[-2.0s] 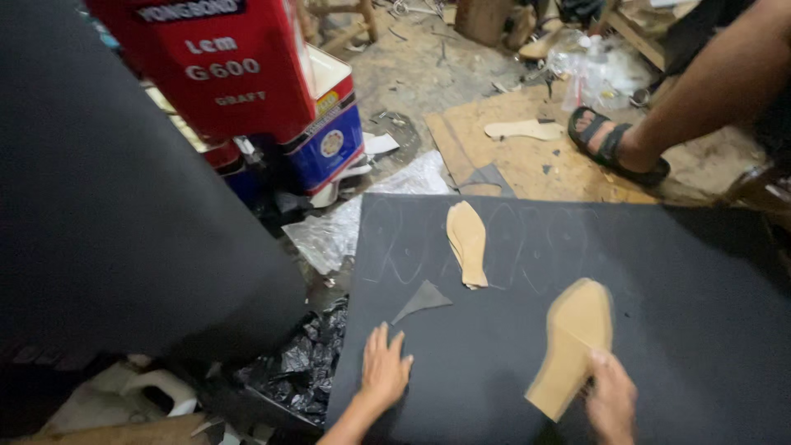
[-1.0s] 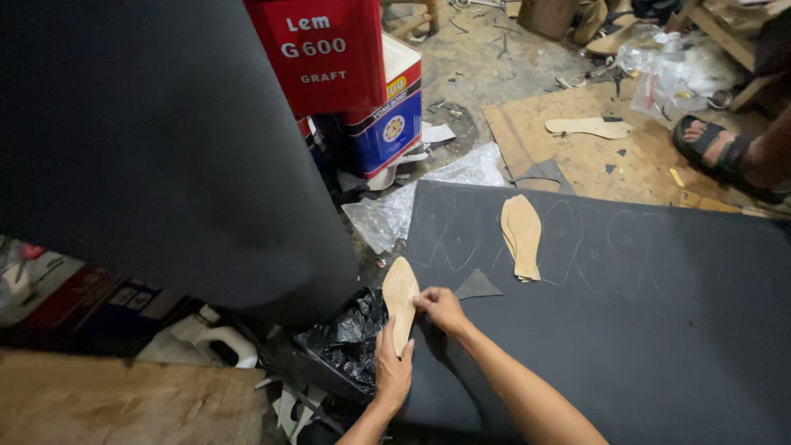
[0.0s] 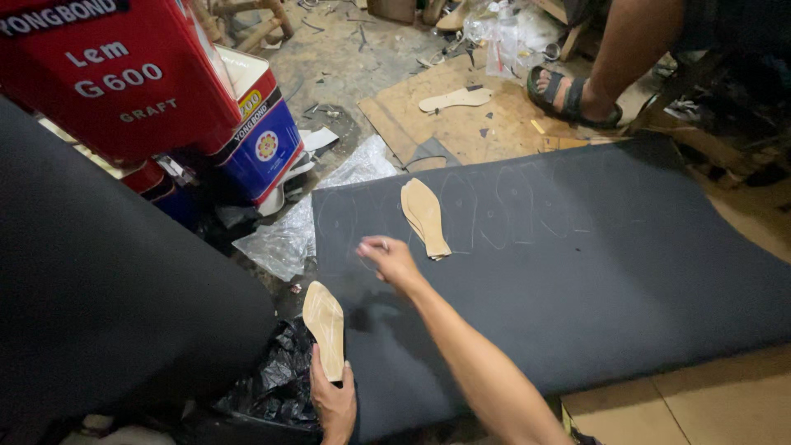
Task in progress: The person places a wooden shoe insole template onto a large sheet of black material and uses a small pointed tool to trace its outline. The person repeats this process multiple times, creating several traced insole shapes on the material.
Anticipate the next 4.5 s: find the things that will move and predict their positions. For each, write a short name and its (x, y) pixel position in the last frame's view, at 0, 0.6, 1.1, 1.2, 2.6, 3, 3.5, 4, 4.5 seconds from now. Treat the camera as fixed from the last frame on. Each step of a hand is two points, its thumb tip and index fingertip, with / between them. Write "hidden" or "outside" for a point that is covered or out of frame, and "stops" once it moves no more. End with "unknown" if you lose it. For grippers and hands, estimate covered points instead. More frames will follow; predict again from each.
tan insole template: (326, 329) (335, 345) (328, 354) (339, 354) (334, 340) (341, 342) stops
triangular dark grey scrap: (356, 296) (313, 274) stops
left hand: (346, 364)/(314, 346) (356, 386)/(323, 364) (347, 396)/(315, 373) (354, 398)/(325, 372) (316, 382)/(309, 364) (364, 381)/(338, 359) stops
right hand: (364, 250)/(364, 243) (600, 296)/(607, 281) (601, 287)/(621, 245) (608, 280)/(635, 241) (359, 331)/(340, 319) (359, 341)/(350, 327) (354, 340)/(352, 316) stops

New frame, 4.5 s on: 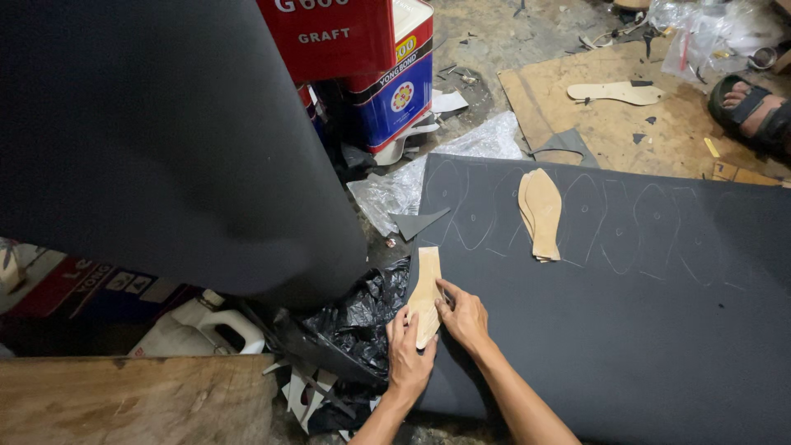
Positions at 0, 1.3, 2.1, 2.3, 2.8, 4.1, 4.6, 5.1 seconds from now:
left hand: (433, 338)/(415, 313) (461, 342)/(454, 324) (457, 335)/(450, 317) (455, 334)/(449, 315) (450, 318)/(441, 307) (427, 300)/(439, 273) (430, 292)/(440, 268) (431, 295)/(437, 270)
right hand: (437, 301)/(441, 279) (406, 317)/(412, 316) (405, 319)/(411, 315) (409, 301)/(413, 298) (415, 242)/(419, 243) (441, 307)/(448, 309) (421, 332)/(419, 334) (434, 330)/(436, 334)

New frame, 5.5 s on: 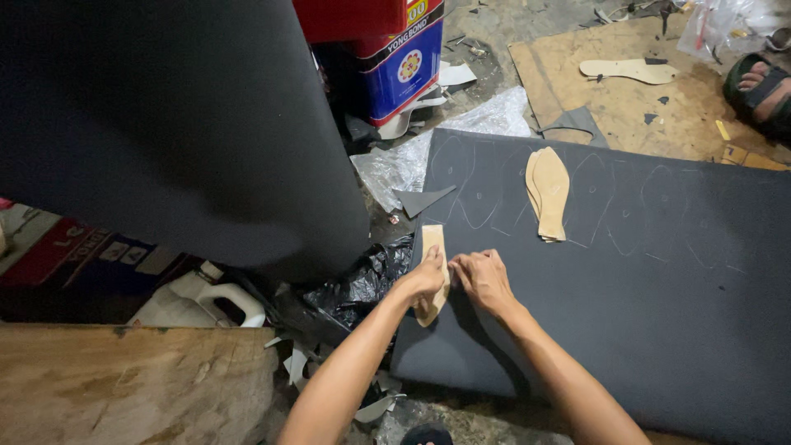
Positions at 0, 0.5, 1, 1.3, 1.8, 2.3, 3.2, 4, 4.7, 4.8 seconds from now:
tan insole template: (434, 274) (433, 276) (472, 282) (469, 282) stops
small thin pointed tracing tool: (452, 266) (479, 256) (503, 254) (496, 257) (488, 255) (499, 259) (495, 256) (497, 256) (493, 248) (484, 241)
left hand: (434, 274)/(443, 249) (436, 289)/(404, 250) (454, 291)/(463, 276) (464, 308)/(455, 285) (465, 331)/(456, 307) (464, 334)/(456, 310) (461, 335)/(454, 312) (461, 333)/(454, 311) (470, 333)/(464, 324) (475, 339)/(465, 328)
right hand: (452, 264)/(453, 265) (473, 255)/(468, 273) (483, 258)/(480, 260) (479, 262)/(481, 258) (483, 257)/(483, 254) (482, 260)/(486, 259) (479, 261)/(486, 263) (481, 261)/(485, 263) (481, 260)/(487, 261) (476, 249)/(480, 251)

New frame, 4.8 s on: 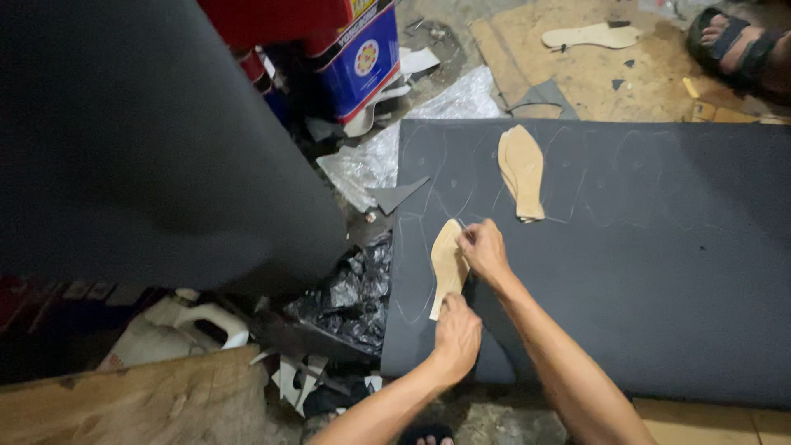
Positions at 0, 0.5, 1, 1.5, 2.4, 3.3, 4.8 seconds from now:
tan insole template: (449, 267) (450, 265) (448, 265) (450, 265) (450, 266) (465, 254) (486, 276)
small thin pointed tracing tool: (463, 227) hidden hidden hidden hidden hidden (516, 248)
left hand: (466, 327)/(455, 316) (477, 324)/(473, 304) (471, 342)/(470, 334) (462, 299)/(456, 275) (449, 287)/(462, 275) (458, 276)/(456, 259) (487, 322)/(478, 300)
right hand: (456, 236)/(461, 237) (429, 295)/(433, 296) (427, 278)/(436, 279) (442, 217)/(445, 218) (451, 307)/(451, 313) (501, 268)/(487, 287) (495, 256)/(501, 253)

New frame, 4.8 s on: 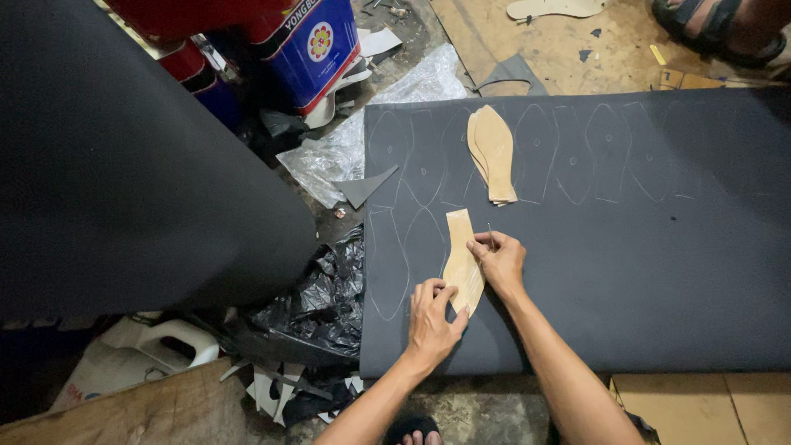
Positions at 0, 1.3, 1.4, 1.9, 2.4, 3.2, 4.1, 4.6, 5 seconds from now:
small thin pointed tracing tool: (491, 232) (480, 224) (475, 233) (444, 284) (451, 220) (476, 205) hidden hidden hidden
left hand: (465, 311)/(455, 290) (483, 326)/(475, 316) (490, 327)/(480, 320) (493, 344)/(491, 335) (482, 296)/(475, 277) (474, 283)/(471, 254) (468, 271)/(474, 251) stops
right hand: (470, 242)/(476, 238) (473, 228)/(477, 232) (459, 250)/(458, 256) (442, 278)/(452, 278) (450, 214)/(455, 215) (477, 199)/(478, 199) (474, 304)/(474, 307) (462, 312)/(455, 302) (478, 302)/(476, 307)

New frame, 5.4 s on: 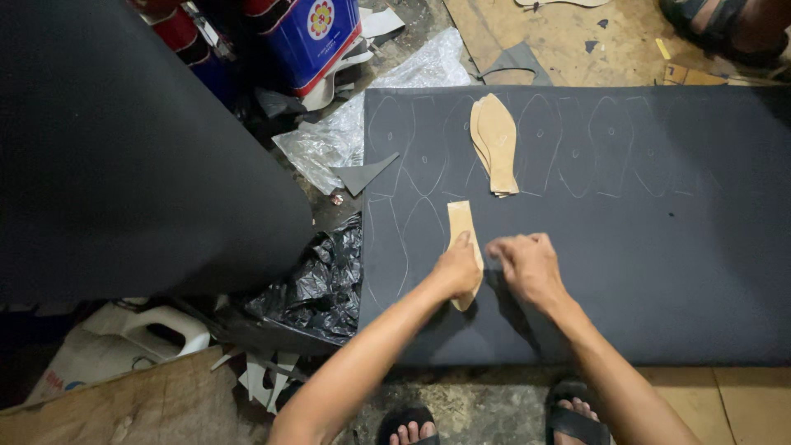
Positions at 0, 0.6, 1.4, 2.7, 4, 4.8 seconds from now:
tan insole template: (465, 253) (461, 250) (467, 248) (449, 254) (448, 263) (414, 144)
left hand: (472, 266)/(469, 247) (494, 309)/(494, 286) (475, 264)/(453, 224) (433, 254)/(430, 248) (444, 256)/(434, 253) (396, 151)/(391, 147)
right hand: (492, 248)/(490, 247) (444, 269)/(447, 265) (569, 190)/(574, 190) (497, 207)/(496, 207) (706, 204)/(727, 160) (460, 285)/(408, 257)

